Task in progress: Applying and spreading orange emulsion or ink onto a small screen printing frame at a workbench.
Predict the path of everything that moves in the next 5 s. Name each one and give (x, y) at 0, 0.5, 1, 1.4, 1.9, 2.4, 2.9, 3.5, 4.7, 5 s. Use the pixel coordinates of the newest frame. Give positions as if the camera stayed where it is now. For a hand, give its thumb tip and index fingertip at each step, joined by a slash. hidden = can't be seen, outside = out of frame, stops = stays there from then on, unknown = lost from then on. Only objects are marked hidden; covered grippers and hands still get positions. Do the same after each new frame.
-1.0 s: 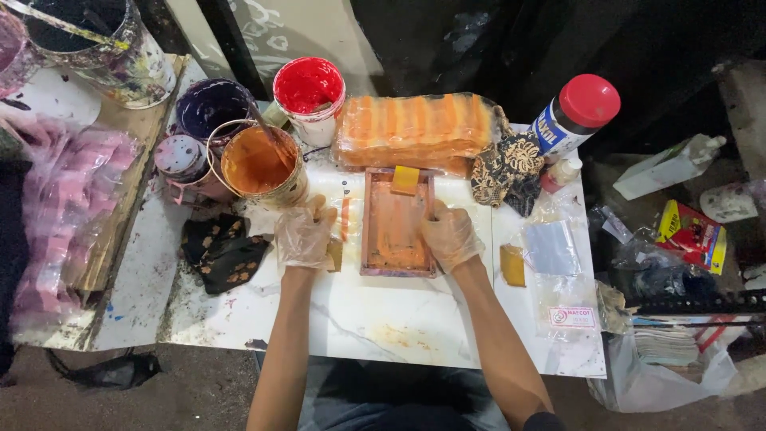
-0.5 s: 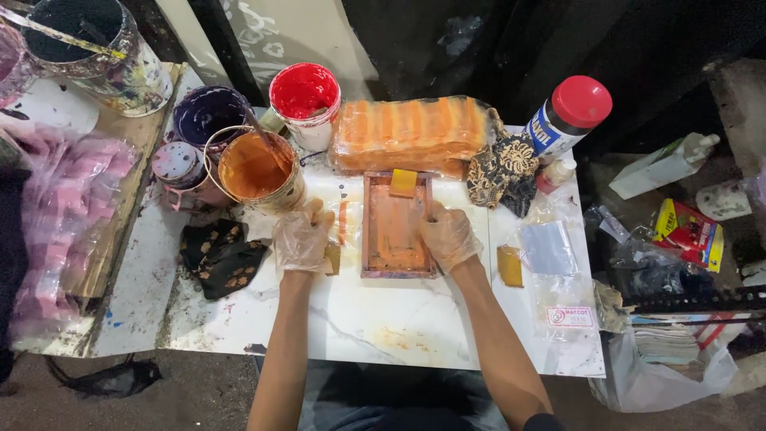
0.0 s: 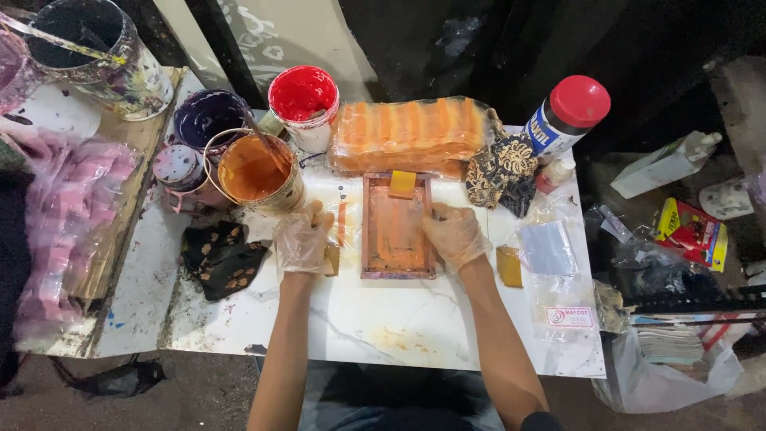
small yellow squeegee: (402, 183) (402, 183) (403, 187) (399, 242) (389, 203) (401, 235) (395, 247) (398, 248) (387, 209) (399, 251)
left hand: (332, 218)/(320, 206) (370, 221)/(363, 215) (367, 225)/(369, 207) (368, 225)/(372, 205) (370, 223)/(373, 200) (367, 222)/(370, 202) (367, 226)/(370, 209) (367, 223)/(370, 210) stops
right hand: (422, 219)/(426, 219) (423, 182)/(420, 167) (407, 192)/(408, 192) (403, 236)/(399, 229) (391, 201)/(392, 207) (406, 229)/(411, 237) (397, 249)/(394, 256) (405, 252)/(403, 258) (390, 209)/(390, 211) (403, 249)/(404, 257)

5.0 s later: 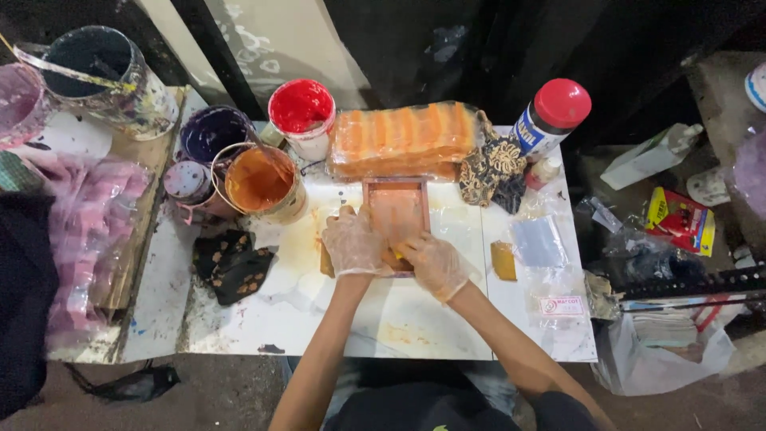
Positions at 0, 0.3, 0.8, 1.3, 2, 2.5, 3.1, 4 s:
small yellow squeegee: (399, 253) (406, 203) (393, 237) (397, 252) (396, 251) (390, 196) (396, 250) (399, 191)
right hand: (402, 250)/(403, 257) (405, 203)/(408, 208) (397, 238)/(394, 242) (403, 253)/(402, 258) (397, 253)/(395, 257) (389, 200)/(393, 203) (397, 251)/(397, 259) (427, 207)/(425, 200)

